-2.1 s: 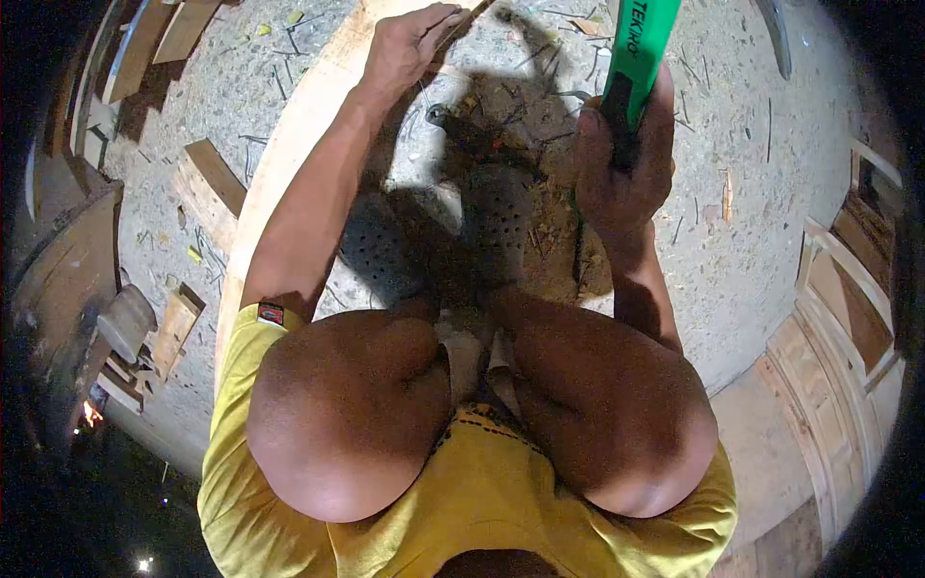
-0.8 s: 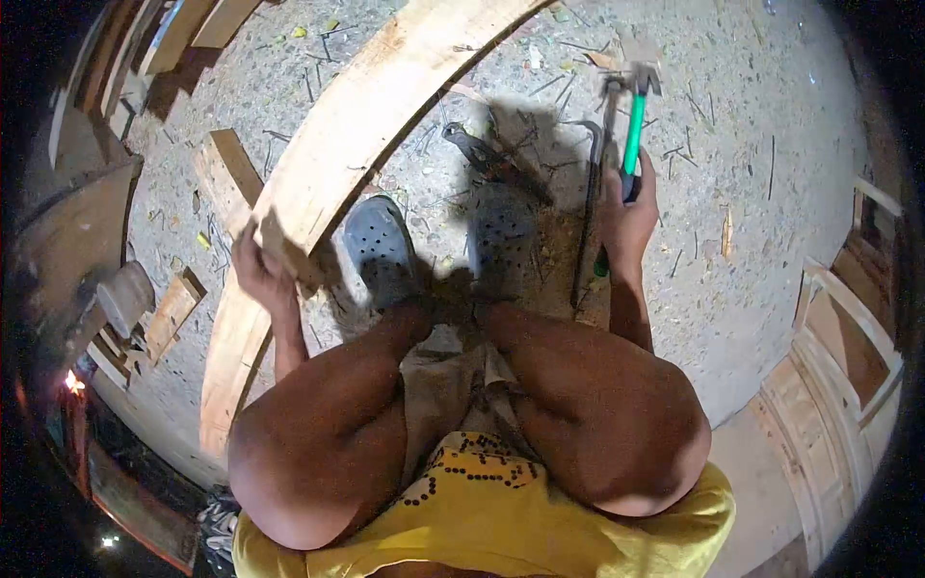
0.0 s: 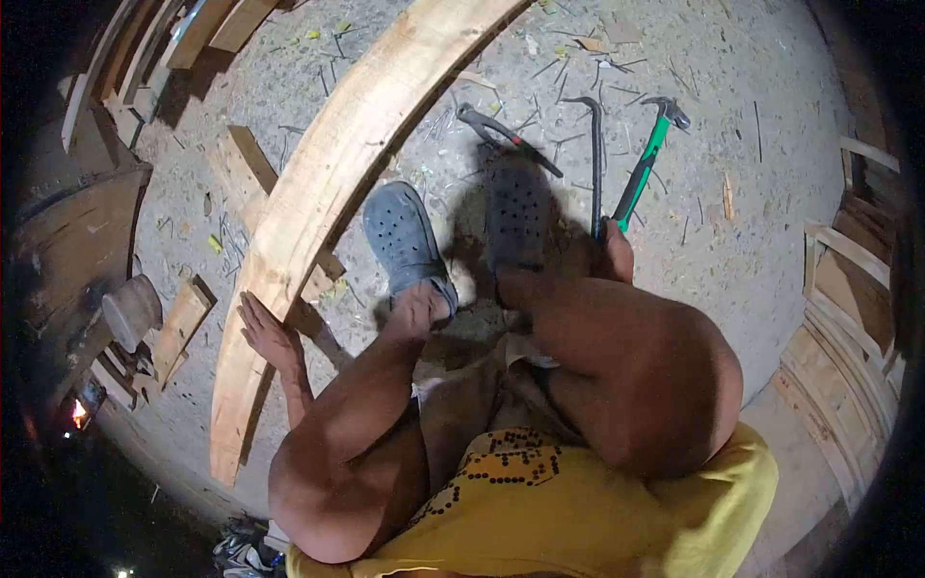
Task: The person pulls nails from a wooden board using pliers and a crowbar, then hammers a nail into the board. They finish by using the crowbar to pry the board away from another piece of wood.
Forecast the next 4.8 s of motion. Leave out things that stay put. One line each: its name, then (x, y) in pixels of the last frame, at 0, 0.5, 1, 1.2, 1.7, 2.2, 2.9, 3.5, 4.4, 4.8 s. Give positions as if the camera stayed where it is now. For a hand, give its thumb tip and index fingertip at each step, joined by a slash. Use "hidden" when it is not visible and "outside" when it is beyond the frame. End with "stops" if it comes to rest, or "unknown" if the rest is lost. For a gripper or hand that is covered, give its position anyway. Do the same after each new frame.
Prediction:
dark steel crowbar: (597, 173) (608, 119) (467, 39) (483, 30) (483, 28) (477, 34) (470, 39) (424, 80) (404, 82) (538, 88)
long wooden board: (354, 130) (301, 104) (297, 107) (297, 104) (298, 101) (298, 104) (298, 107) (301, 104) (318, 86) (368, 50)
left hand: (278, 313)/(245, 295) (213, 288)/(194, 286) (220, 289)/(193, 283) (218, 288)/(189, 281) (220, 292)/(193, 283) (220, 288)/(194, 287) (221, 284)/(193, 285) (222, 285)/(190, 282) (226, 287)/(202, 292) (231, 311)/(214, 293)
right hand: (591, 231)/(595, 226) (613, 198)/(618, 182) (542, 75)/(522, 64) (554, 64)/(534, 51) (565, 66)/(542, 54) (553, 78)/(537, 62) (545, 84)/(526, 71) (460, 166)/(449, 143) (389, 135)/(387, 125) (525, 144)/(526, 133)

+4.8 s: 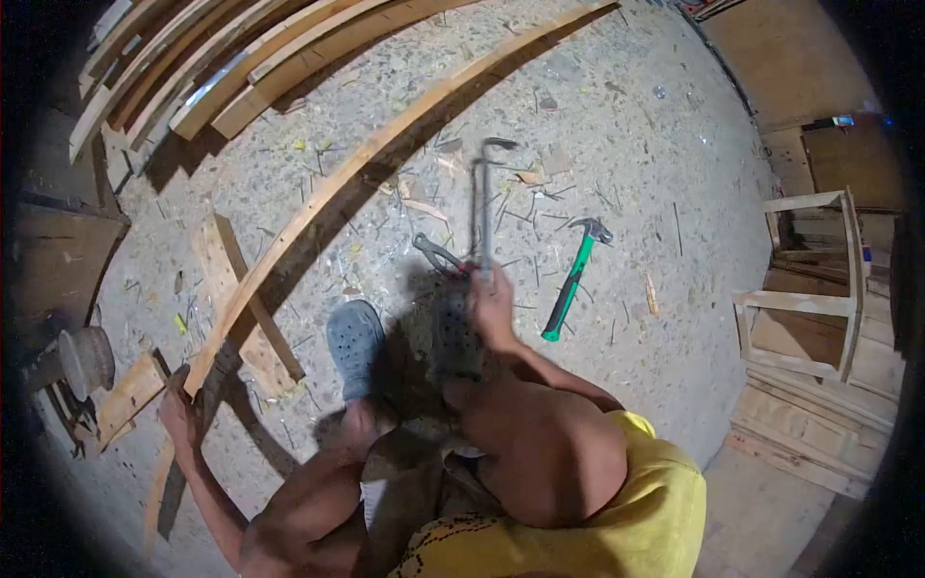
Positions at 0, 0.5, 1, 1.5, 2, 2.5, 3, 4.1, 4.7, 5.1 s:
dark steel crowbar: (484, 224) (575, 249) (546, 273) (530, 289) (500, 332) stops
black and red pincer pliers: (448, 262) (448, 262) (448, 262) (448, 262) (447, 257) (490, 214) (574, 190) (322, 287) stops
long wooden board: (347, 173) (357, 207) (273, 302) (294, 276) (278, 348) (244, 378) (247, 440) (231, 408) (238, 395) (241, 386)
long steel nail: hidden hidden hidden hidden hidden hidden hidden hidden (194, 386) (218, 390)
left hand: (199, 391)/(185, 370) (209, 443)/(192, 416) (222, 446)/(176, 431) (214, 380)/(194, 375) (243, 425)/(222, 432) (232, 415)/(208, 410) (199, 439)/(182, 429) (183, 401)/(174, 389) (197, 387)/(208, 387) (211, 382)/(212, 379)
right hand: (471, 271)/(472, 262) (562, 273)/(565, 269) (558, 294)/(569, 283) (549, 301)/(560, 286) (441, 273)/(448, 252) (478, 224)/(490, 208) (564, 172)/(554, 176) (343, 342)/(314, 290) (348, 332)/(318, 277) (348, 332)/(316, 280)

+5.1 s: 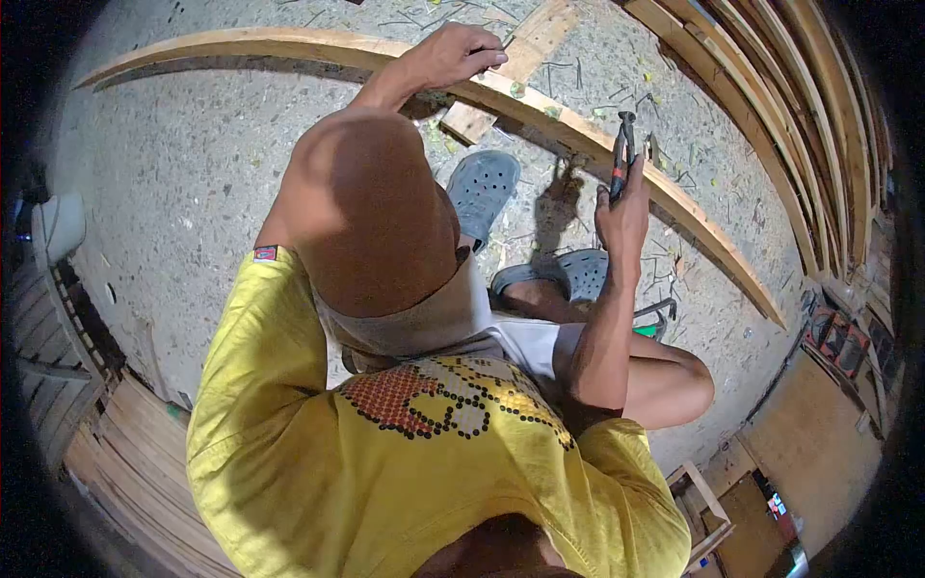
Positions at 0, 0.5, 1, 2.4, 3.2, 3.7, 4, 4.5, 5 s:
black and red pincer pliers: (622, 159) (654, 95) (563, 84) (618, 100) (592, 132) (586, 133) (585, 133) (590, 131) (592, 119)
long wooden board: (506, 95) (509, 96) (499, 102) (507, 99) (517, 103) (532, 112) (535, 113) (510, 101) (510, 101)
long steel nail: (483, 66) hidden hidden hidden hidden hidden (518, 93) (534, 82) (552, 70)
left hand: (504, 60)/(488, 56) (507, 58)/(500, 59) (510, 68)/(504, 65) (514, 69)/(499, 66) (530, 52)/(517, 54) (524, 76)/(531, 68) (523, 96)/(516, 86) (458, 25)/(445, 18) (538, 59)/(538, 56)
right hand: (605, 193)/(644, 158) (624, 130)/(664, 90) (554, 120)/(578, 74) (586, 128)/(623, 97) (591, 179)/(608, 129) (589, 177)/(610, 131) (590, 175)/(611, 131) (606, 175)/(608, 127) (605, 165)/(608, 115)

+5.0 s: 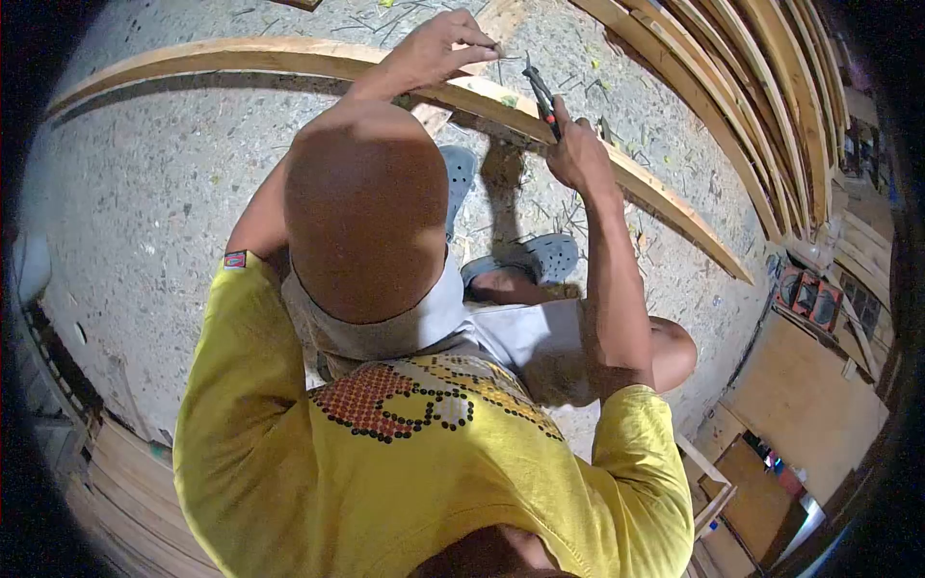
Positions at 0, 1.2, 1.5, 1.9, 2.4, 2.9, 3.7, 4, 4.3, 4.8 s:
black and red pincer pliers: (545, 105) (532, 83) (524, 78) (570, 89) (571, 89) (568, 91) (569, 90) (570, 91) (569, 91) (578, 93)
long wooden board: (465, 94) (472, 98) (469, 94) (471, 92) (480, 95) (510, 102) (502, 104) stops
long steel nail: (506, 58) (497, 58) (493, 56) (490, 55) (508, 60) (529, 65) (537, 67) (540, 67) (516, 89) (516, 89)
left hand: (493, 48)/(492, 46) (499, 71)/(489, 70) (495, 67)/(482, 70) (498, 62)/(475, 65) (501, 65)/(473, 70) (531, 77)/(530, 71) (512, 15)/(501, 20) (532, 64)/(534, 59) (533, 77)/(515, 85) (535, 80)/(519, 78)
right hand: (561, 146)/(561, 99) (555, 126)/(551, 67) (551, 126)/(546, 71) (564, 118)/(588, 81) (563, 118)/(585, 86) (561, 119)/(584, 85) (557, 120)/(586, 87) (557, 121)/(585, 87) (558, 122)/(585, 87) (566, 121)/(589, 86)

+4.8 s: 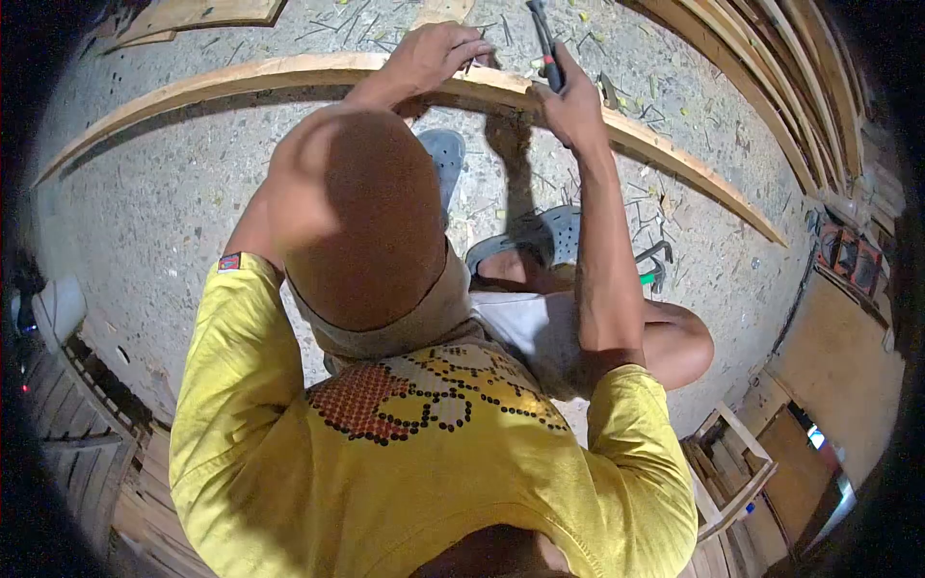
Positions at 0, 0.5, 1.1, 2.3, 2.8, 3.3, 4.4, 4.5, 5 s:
black and red pincer pliers: (548, 51) (589, 37) (547, 62) (503, 43) (466, 46) (488, 52) (445, 44) (456, 44) (495, 49)
long wooden board: (457, 82) (452, 89) (455, 84) (394, 78) (378, 76) (381, 76) (366, 80) (370, 79) (376, 75)
left hand: (487, 47)/(475, 48) (486, 54)/(476, 59) (492, 50)/(474, 64) (327, 11)/(327, 21) (323, 13)/(323, 27) (326, 11)/(320, 26) (330, 14)/(327, 20) stops
right hand: (539, 84)/(560, 41) (566, 75)/(590, 10) (538, 92)/(561, 52) (511, 74)/(490, 47) (490, 59)/(469, 36) (522, 63)/(474, 52) (458, 55)/(457, 42) (474, 54)/(466, 46) (544, 54)/(487, 38)

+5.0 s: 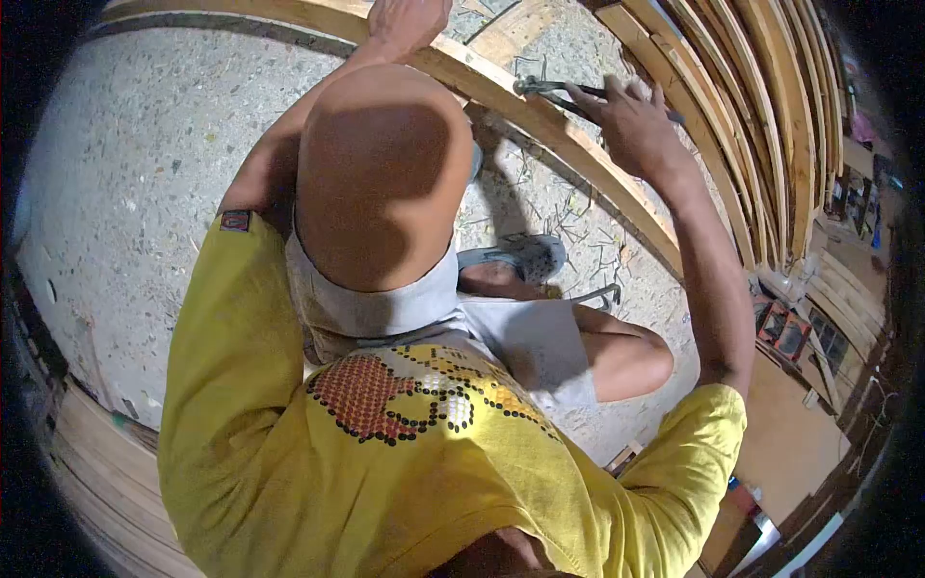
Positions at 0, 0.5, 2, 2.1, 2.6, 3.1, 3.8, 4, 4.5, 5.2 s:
black and red pincer pliers: (578, 95) (492, 46) (579, 116) (567, 117) (562, 132) (562, 133) (546, 86) (536, 55) (487, 35) (585, 151)
long steel nail: hidden hidden hidden hidden (459, 29) (483, 43) hidden hidden hidden hidden
left hand: outside/(435, 1) outside outside outside (444, 34)/(450, 24) (471, 42)/(466, 39) (462, 15)/(456, 9) (460, 14)/(448, 13) (447, 13)/(449, 11) (463, 18)/(462, 6)
right hand: (615, 115)/(575, 84) (510, 70)/(507, 39) (576, 157)/(585, 115) (569, 154)/(581, 113) (561, 166)/(574, 123) (564, 167)/(575, 122) (592, 114)/(558, 76) (560, 62)/(520, 38) (504, 50)/(496, 16) (579, 169)/(578, 155)

